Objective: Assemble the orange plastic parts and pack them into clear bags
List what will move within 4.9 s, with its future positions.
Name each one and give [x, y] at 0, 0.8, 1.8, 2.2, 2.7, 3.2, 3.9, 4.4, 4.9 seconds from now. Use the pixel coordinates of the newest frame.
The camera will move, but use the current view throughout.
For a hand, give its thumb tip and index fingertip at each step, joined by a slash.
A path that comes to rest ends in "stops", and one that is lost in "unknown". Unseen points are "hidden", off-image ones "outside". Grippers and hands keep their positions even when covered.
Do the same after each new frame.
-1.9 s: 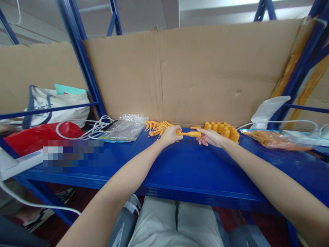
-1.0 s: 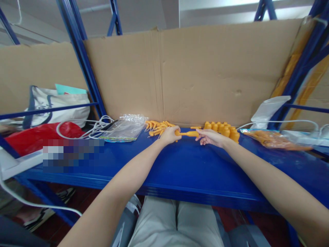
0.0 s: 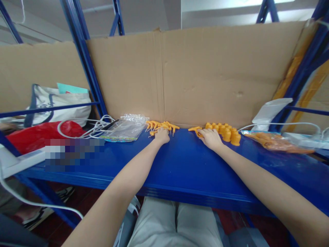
orange T-handle with metal screw: [173, 127] [175, 129] [180, 138] [181, 139] [181, 139] [181, 139] [181, 139] [180, 138] [178, 138]
orange plastic sleeve: hidden hidden hidden hidden [219, 132] [205, 136] [201, 134] stops
left hand: [167, 136]/[167, 131] [173, 138]/[180, 139] [181, 139]/[181, 139] [181, 139]/[182, 139] [182, 139]/[182, 139] [181, 139]/[182, 139] [181, 139]/[182, 139] [181, 139]/[181, 137] [180, 138]/[174, 139]
right hand: [200, 135]/[197, 132] [200, 137]/[195, 131] [199, 136]/[196, 128] [217, 133]/[218, 125] [218, 134]/[218, 129] [203, 138]/[199, 137] [198, 138]/[197, 129] [197, 138]/[197, 131] [195, 138]/[196, 134]

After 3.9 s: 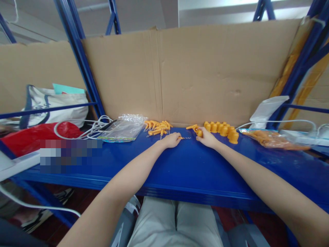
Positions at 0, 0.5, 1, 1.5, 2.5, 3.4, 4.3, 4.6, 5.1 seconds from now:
left hand: [180, 139]/[180, 138] [180, 138]/[180, 136] [178, 137]/[173, 139] [179, 136]/[176, 136] [179, 136]/[176, 136] [181, 136]/[179, 133] stops
right hand: [197, 137]/[195, 128] [196, 137]/[196, 130] [194, 137]/[194, 133] [199, 137]/[196, 131] [199, 136]/[196, 132] [193, 136]/[187, 132] [196, 130]/[196, 136] [195, 132]/[197, 137] [195, 127]/[196, 139]

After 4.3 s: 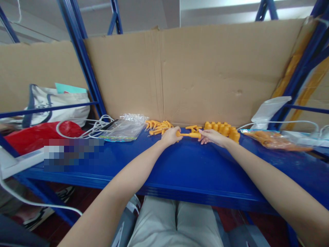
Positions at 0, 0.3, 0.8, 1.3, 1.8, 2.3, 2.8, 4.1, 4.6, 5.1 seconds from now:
orange T-handle with metal screw: [181, 134] [181, 134] [181, 134] [181, 134] [181, 133] [180, 134] [180, 133] [181, 133] [180, 132] [181, 128]
orange plastic sleeve: [195, 135] [195, 135] [195, 134] [195, 134] [195, 134] [194, 134] [194, 133] [195, 133] [193, 132] [193, 128]
left hand: [181, 137]/[180, 132] [181, 136]/[180, 132] [181, 136]/[180, 132] [181, 136]/[180, 132] [182, 136]/[180, 132] [182, 136]/[179, 132] [182, 135]/[180, 132] [182, 136]/[180, 131] [180, 135]/[179, 131] [180, 130]/[179, 124]
right hand: [197, 130]/[197, 136] [196, 132]/[198, 137] [196, 127]/[197, 139] [198, 129]/[198, 139] [197, 135]/[196, 133] [197, 134]/[196, 134] [197, 128]/[197, 138] [196, 125]/[195, 138] [196, 125]/[195, 137] [194, 130]/[194, 126]

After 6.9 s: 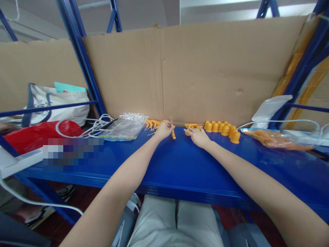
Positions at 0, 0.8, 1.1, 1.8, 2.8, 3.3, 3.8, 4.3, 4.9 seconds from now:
orange T-handle with metal screw: [173, 132] [175, 132] [175, 133] [176, 133] [176, 133] [178, 134] [178, 138] [180, 136] [181, 136]
orange plastic sleeve: hidden hidden [210, 129] [210, 130] [211, 131] [209, 132] [205, 132] [202, 134] [202, 133]
left hand: [174, 126]/[172, 127] [177, 133]/[174, 134] [177, 133]/[174, 134] [177, 133]/[174, 134] [177, 134]/[175, 135] [177, 135]/[176, 136] [177, 138]/[177, 140] [180, 136]/[179, 137] [180, 137]/[180, 137]
right hand: [192, 134]/[184, 129] [212, 131]/[209, 123] [209, 131]/[207, 123] [211, 126]/[209, 125] [208, 134]/[208, 132] [205, 135]/[206, 136] [203, 135]/[204, 134] [205, 134]/[199, 132] [204, 135]/[199, 133]

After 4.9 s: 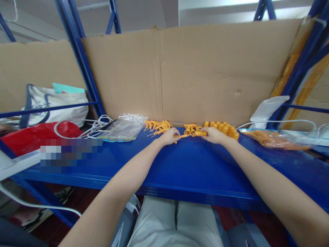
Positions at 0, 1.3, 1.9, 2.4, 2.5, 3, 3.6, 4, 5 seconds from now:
orange plastic sleeve: [201, 134] [196, 134] stops
left hand: [180, 137]/[179, 138] [181, 135]/[181, 128] stops
right hand: [203, 136]/[198, 133] [195, 137]/[191, 135] [194, 138]/[192, 137] [196, 133]/[198, 135] [196, 130]/[198, 135] [197, 129]/[199, 135] [198, 135]/[197, 134] [198, 127]/[199, 138] [197, 127]/[198, 135]

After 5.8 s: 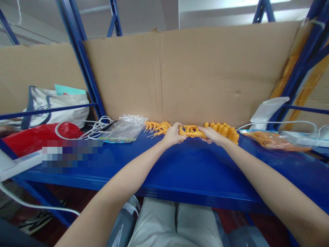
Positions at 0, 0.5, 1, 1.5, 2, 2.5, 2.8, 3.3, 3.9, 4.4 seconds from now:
orange T-handle with metal screw: [184, 133] [184, 134] [185, 134] [182, 134] [183, 135] [183, 134] [183, 134] [182, 131] [194, 118] [197, 127]
orange plastic sleeve: [198, 134] [197, 134] [201, 136] [196, 135] [198, 135] [198, 135] [198, 135] [197, 132] [206, 121] [203, 132]
left hand: [186, 137]/[183, 127] [186, 137]/[183, 128] [186, 137]/[184, 126] [185, 138]/[182, 129] [186, 138]/[182, 129] [185, 138]/[182, 128] [185, 137]/[183, 128] [183, 134]/[181, 125] [179, 134]/[179, 125] [185, 140]/[187, 134]
right hand: [197, 128]/[199, 136] [200, 127]/[200, 134] [197, 129]/[198, 139] [198, 135]/[197, 134] [197, 133]/[197, 137] [198, 133]/[198, 136] [199, 133]/[198, 137] [197, 130]/[195, 133] [202, 123]/[203, 119] [201, 136]/[199, 130]

